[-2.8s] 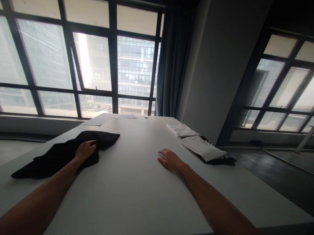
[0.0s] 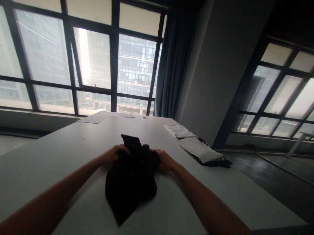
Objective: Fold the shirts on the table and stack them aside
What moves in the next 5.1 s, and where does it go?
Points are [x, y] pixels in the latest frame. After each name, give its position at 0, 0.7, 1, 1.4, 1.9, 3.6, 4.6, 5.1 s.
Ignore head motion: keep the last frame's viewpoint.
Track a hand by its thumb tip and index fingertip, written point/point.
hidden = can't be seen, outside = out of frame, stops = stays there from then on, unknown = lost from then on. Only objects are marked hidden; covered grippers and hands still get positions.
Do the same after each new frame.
black T-shirt with pink lettering: [132, 176] [146, 154] [120, 155] [113, 163] [126, 161] [126, 172] [133, 142] [135, 143]
left hand: [121, 161]/[130, 160] [136, 170]/[145, 167] [84, 133]/[91, 128] [109, 147]/[109, 143] [109, 155]/[105, 156] unknown
right hand: [155, 165]/[149, 150] [173, 144]/[175, 143] [150, 158]/[150, 154] [149, 160]/[145, 152] [175, 161]/[172, 161] [146, 157]/[142, 151] [162, 148]/[163, 144] [176, 142]/[175, 145]

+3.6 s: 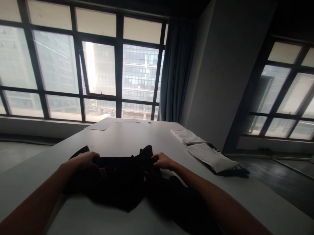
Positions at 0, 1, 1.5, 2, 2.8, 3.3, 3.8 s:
black T-shirt with pink lettering: [135, 183] [140, 150] [143, 151] [147, 152] [146, 170] [143, 171] [143, 172]
right hand: [155, 166]/[150, 159] [170, 155]/[171, 151] [186, 150]/[185, 152] [189, 149]/[190, 158] [212, 161]/[196, 162] [184, 173]/[184, 160] [193, 169]/[191, 160]

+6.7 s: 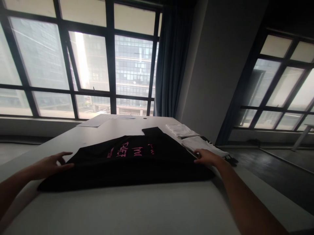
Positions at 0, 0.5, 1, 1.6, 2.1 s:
right hand: [195, 162]/[193, 155] [175, 160]/[174, 156] [172, 159]/[171, 155] [172, 159]/[170, 155] [169, 149]/[171, 150]

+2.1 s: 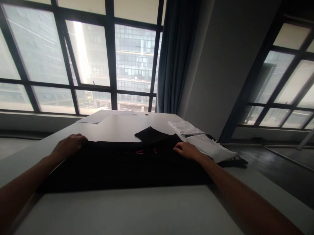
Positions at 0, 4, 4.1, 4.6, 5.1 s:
black T-shirt with pink lettering: [132, 164] [145, 167] [145, 166] [141, 167] [139, 166]
left hand: [82, 143]/[87, 142] [52, 181]/[65, 159] [55, 178]/[64, 155] [109, 181]/[117, 165] [91, 148]/[94, 149]
right hand: [174, 148]/[175, 149] [205, 171]/[203, 163] [206, 171]/[203, 162] [167, 174]/[164, 159] [172, 166]/[170, 168]

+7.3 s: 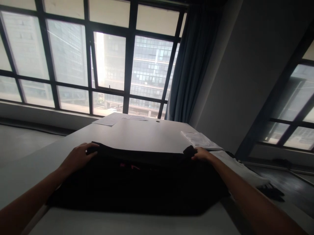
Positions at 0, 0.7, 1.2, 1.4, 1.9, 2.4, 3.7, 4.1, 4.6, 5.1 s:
black T-shirt with pink lettering: [140, 181] [130, 158] [136, 161] [143, 172] [180, 188] [185, 190] [175, 164] [183, 192] [178, 187] [177, 185]
left hand: [96, 152]/[97, 147] [93, 148]/[95, 152] [98, 161]/[104, 160] [101, 169]/[106, 171] outside [145, 223]/[152, 219] [151, 174]/[149, 173] [157, 213]/[159, 197] [155, 177]/[155, 173] [156, 181]/[158, 172]

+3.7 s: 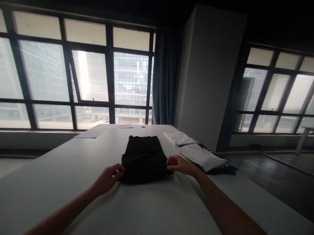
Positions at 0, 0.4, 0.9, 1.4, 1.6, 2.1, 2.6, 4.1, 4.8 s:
black T-shirt with pink lettering: [144, 160] [149, 180] [148, 179] [148, 178] [147, 178] [147, 178] [146, 174] [141, 167] [141, 167]
left hand: [124, 172]/[124, 172] [124, 201]/[130, 190] [126, 173]/[128, 171] [128, 177]/[132, 170] [135, 193]/[138, 176] [117, 186]/[126, 176] [121, 187]/[130, 188] [144, 175]/[143, 166] [137, 157]/[131, 153]
right hand: [166, 169]/[168, 166] [178, 188]/[176, 183] [168, 166]/[165, 159] [164, 166]/[162, 160] [158, 177]/[155, 167] [182, 178]/[172, 162] [173, 176]/[167, 176] [146, 172]/[147, 162] [146, 156]/[151, 151]

